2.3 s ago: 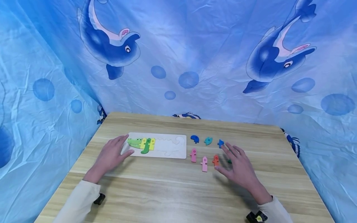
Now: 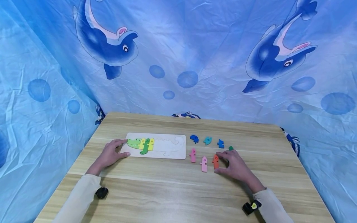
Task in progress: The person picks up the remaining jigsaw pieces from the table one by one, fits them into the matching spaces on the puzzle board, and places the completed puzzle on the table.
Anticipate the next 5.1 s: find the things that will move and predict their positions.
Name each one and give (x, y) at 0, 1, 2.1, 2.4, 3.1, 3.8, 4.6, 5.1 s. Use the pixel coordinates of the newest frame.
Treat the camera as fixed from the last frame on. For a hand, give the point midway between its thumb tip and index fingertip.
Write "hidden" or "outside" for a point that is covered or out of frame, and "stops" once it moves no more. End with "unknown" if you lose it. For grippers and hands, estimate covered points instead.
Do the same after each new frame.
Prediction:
orange puzzle piece: (216, 162) (217, 162) (208, 150) (203, 146) (189, 140) (178, 135) (163, 136) (159, 140)
right hand: (213, 164) (213, 164) (203, 152) (199, 148) (185, 142) (173, 136) (158, 137) (154, 142)

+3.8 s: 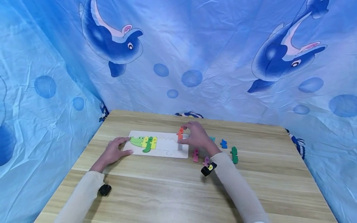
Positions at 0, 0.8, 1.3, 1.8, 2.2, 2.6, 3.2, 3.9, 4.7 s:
orange puzzle piece: (181, 134) (166, 134) (162, 139) (159, 141) stops
right hand: (176, 135) (161, 135) (157, 140) (154, 143) (153, 144) (153, 144) (154, 143) (169, 136) (200, 146)

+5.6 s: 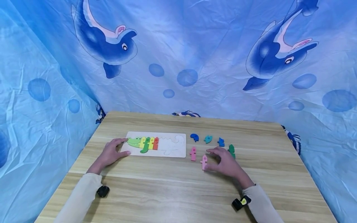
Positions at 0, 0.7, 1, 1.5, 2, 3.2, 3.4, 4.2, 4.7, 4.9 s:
light pink puzzle piece: (205, 162) (204, 163) (204, 162) (204, 163) (204, 162) (192, 143) (189, 142) (176, 138) (171, 139) (169, 139)
right hand: (203, 161) (201, 164) (201, 165) (201, 166) (200, 164) (189, 144) (186, 143) (172, 140) (166, 140) (164, 140)

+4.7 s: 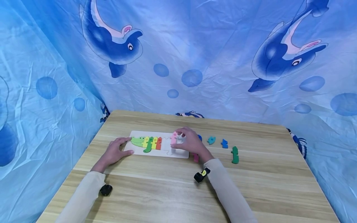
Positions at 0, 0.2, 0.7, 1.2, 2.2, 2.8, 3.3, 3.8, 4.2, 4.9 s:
light pink puzzle piece: (174, 139) (172, 139) (167, 140) (164, 142) stops
right hand: (169, 140) (167, 140) (162, 141) (160, 142) (159, 145) (159, 145) (164, 140) (178, 138) (191, 143) (194, 152)

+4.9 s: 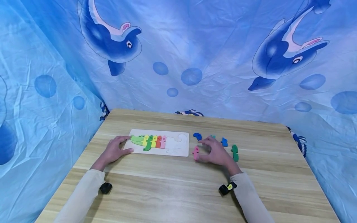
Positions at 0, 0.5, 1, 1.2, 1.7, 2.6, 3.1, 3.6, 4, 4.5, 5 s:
dark pink puzzle piece: (196, 154) (196, 154) (196, 154) (195, 154) (197, 153) (194, 149) (189, 145) (184, 143) (179, 142) (175, 140) (171, 141)
right hand: (194, 151) (193, 153) (193, 154) (192, 155) (193, 154) (191, 150) (186, 146) (180, 144) (175, 143) (170, 142) (166, 142)

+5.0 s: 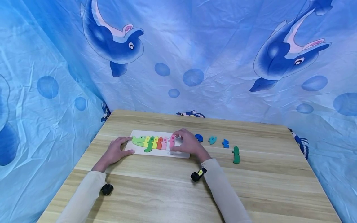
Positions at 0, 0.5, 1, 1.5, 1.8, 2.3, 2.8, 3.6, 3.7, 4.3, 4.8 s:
right hand: (167, 143) (165, 144) (164, 144) (164, 145) (164, 145) (164, 145) (165, 143) (180, 136) (183, 135) (208, 134) (226, 139)

